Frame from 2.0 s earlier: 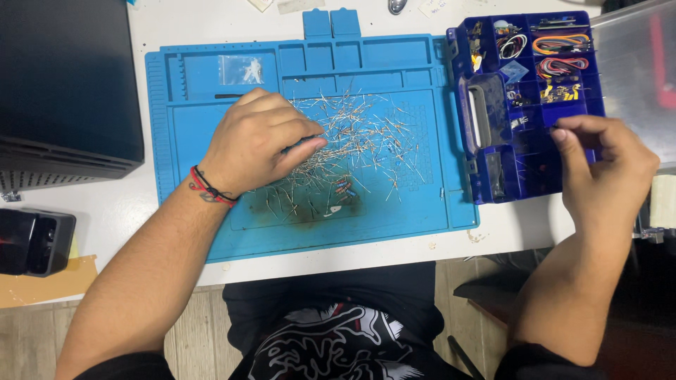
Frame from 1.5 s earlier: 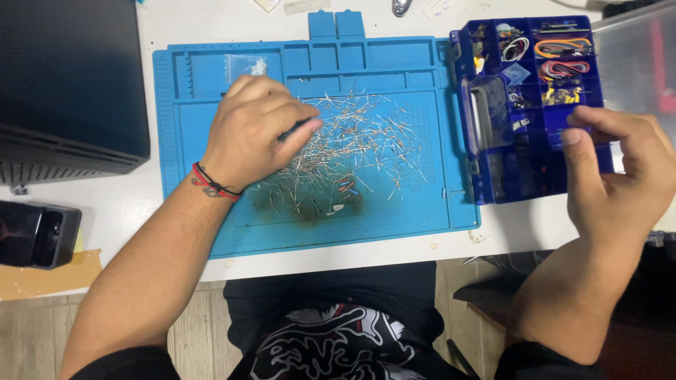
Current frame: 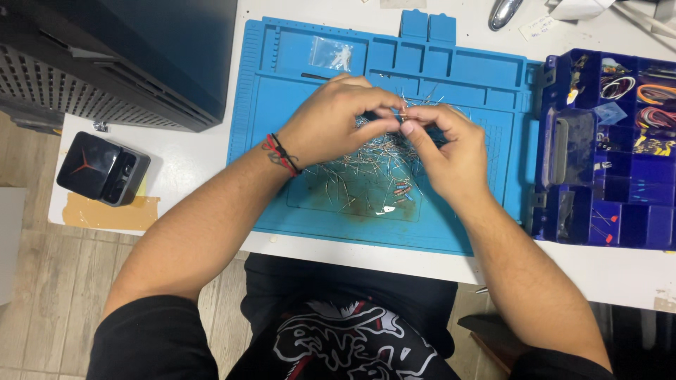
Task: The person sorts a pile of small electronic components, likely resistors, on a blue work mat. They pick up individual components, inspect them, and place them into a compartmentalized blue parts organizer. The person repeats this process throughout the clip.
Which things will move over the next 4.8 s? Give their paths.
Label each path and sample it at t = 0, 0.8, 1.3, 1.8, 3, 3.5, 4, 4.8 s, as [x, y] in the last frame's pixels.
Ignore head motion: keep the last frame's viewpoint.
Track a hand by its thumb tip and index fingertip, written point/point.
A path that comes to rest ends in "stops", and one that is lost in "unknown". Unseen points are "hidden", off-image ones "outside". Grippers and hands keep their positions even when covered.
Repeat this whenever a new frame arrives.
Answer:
small blue resistor: [401, 116] [399, 125] [401, 118] [402, 115] [410, 129] [407, 135] stops
left hand: [396, 128]/[403, 108] [397, 137]/[404, 107] [394, 115]/[388, 116] [392, 107]/[392, 108] [405, 135]/[409, 125] [401, 141]/[403, 132] [405, 137]/[406, 134] [405, 137]/[411, 137]
right hand: [406, 124]/[406, 114] [400, 130]/[415, 103] [406, 124]/[412, 115] [410, 122]/[413, 123] [412, 129]/[417, 130] [413, 133]/[415, 138] [407, 133]/[412, 134] [407, 132]/[409, 132]

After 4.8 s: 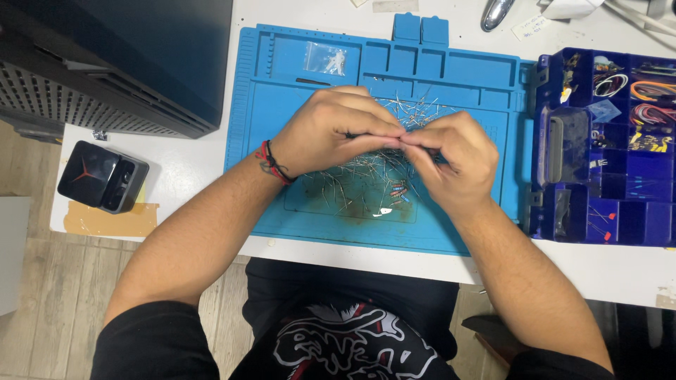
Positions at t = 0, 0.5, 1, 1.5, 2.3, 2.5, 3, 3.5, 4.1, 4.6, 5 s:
small blue resistor: [402, 138] [407, 137] [405, 143] [408, 152] [639, 147] outside [663, 162] [665, 161] hidden hidden hidden
left hand: [398, 140]/[404, 139] [402, 138]/[408, 140] [400, 144]/[402, 146] [401, 152]/[402, 153] [381, 118]/[398, 110] [387, 117]/[398, 119] [397, 138]/[392, 139] [395, 138]/[380, 139] [325, 55]/[336, 88] [326, 60]/[334, 91] [335, 67]/[338, 95]
right hand: [401, 134]/[403, 135] [407, 130]/[410, 133] [398, 142]/[403, 145] [397, 160]/[411, 153] [592, 162]/[586, 167] outside outside outside [485, 167]/[492, 148] [338, 153]/[333, 145] [352, 144]/[347, 146]

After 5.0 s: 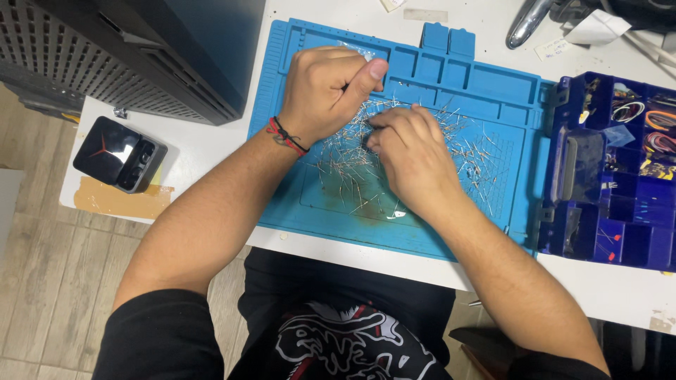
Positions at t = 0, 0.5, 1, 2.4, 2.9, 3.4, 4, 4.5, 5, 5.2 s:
small blue resistor: hidden hidden [402, 118] [420, 116] [425, 122] [421, 127] stops
left hand: [380, 66]/[373, 94] [385, 71]/[376, 98] [404, 106]/[391, 110] [415, 140]/[418, 115] [418, 125]/[423, 120] [418, 133]/[420, 126] stops
right hand: [376, 145]/[372, 147] [372, 146]/[370, 149] [409, 122]/[406, 122] [428, 122]/[430, 120] [426, 124]/[431, 121] [418, 127]/[424, 126] [418, 134]/[427, 131] [419, 133]/[432, 131] [420, 130]/[436, 135] [418, 130]/[435, 135]

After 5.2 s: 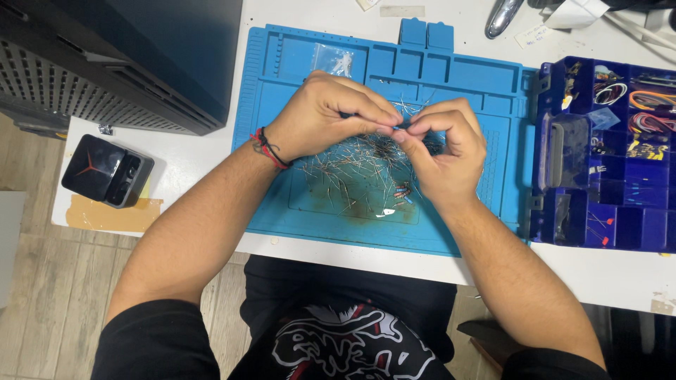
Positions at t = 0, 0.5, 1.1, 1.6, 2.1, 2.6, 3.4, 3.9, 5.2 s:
small blue resistor: [398, 128] [398, 125] [387, 137] [399, 138] [403, 142] [398, 140] [399, 133] [400, 138] [657, 190]
left hand: [392, 132]/[397, 124] [393, 123]/[401, 120] [389, 135]/[390, 136] [393, 136]/[397, 139] [398, 142]/[401, 143] [393, 140]/[396, 139] [395, 137]/[398, 133] [394, 135]/[396, 132] [395, 128]/[363, 132]
right hand: [396, 127]/[413, 131] [395, 126]/[412, 127] [391, 135]/[400, 137] [397, 134]/[403, 137] [402, 136]/[408, 141] [395, 138]/[403, 140] [405, 139]/[402, 132] [395, 141]/[402, 126] outside/[673, 195]

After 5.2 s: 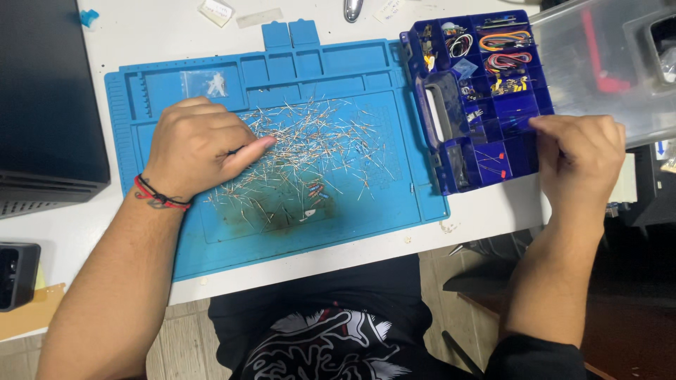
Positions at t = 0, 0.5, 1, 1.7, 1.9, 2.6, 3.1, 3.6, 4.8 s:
small blue resistor: hidden hidden hidden hidden [289, 163] [296, 164] [303, 158] [289, 146] [303, 163]
left hand: [275, 138]/[247, 150] [271, 139]/[231, 152] [271, 143]/[235, 154] [273, 143]/[236, 154] [267, 150]/[265, 149] [293, 156]/[294, 156] [295, 157]/[296, 160] [285, 149]/[284, 150] [294, 166]/[294, 162]
right hand: [542, 121]/[533, 124] [394, 162]/[394, 148] [286, 202]/[282, 203] [287, 204]/[279, 207] [300, 169]/[298, 164] [306, 171]/[315, 141] [305, 174]/[313, 149] [310, 154]/[317, 141] [308, 162]/[314, 162]

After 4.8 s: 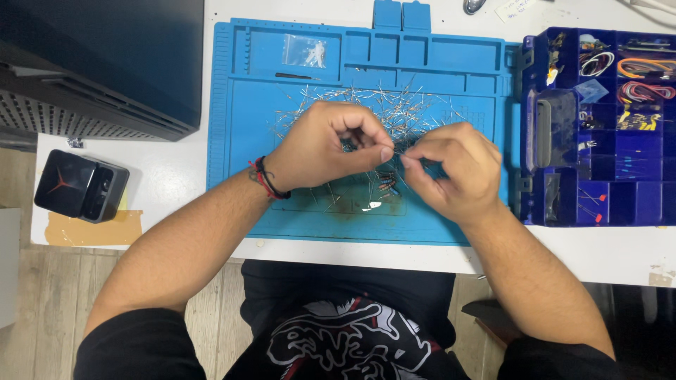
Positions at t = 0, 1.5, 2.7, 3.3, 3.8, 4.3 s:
small blue resistor: [398, 153] [401, 154] [382, 139] [399, 143] [402, 136] [401, 136]
left hand: [389, 153]/[391, 149] [393, 156]/[404, 155] [377, 129]/[380, 135] [388, 142]/[392, 142] [385, 132]/[383, 134] [388, 135]/[389, 135]
right hand: [404, 153]/[410, 154] [401, 154]/[409, 141] [412, 137]/[420, 120] [407, 140]/[403, 141] [420, 134]/[419, 136] [413, 151]/[411, 138]

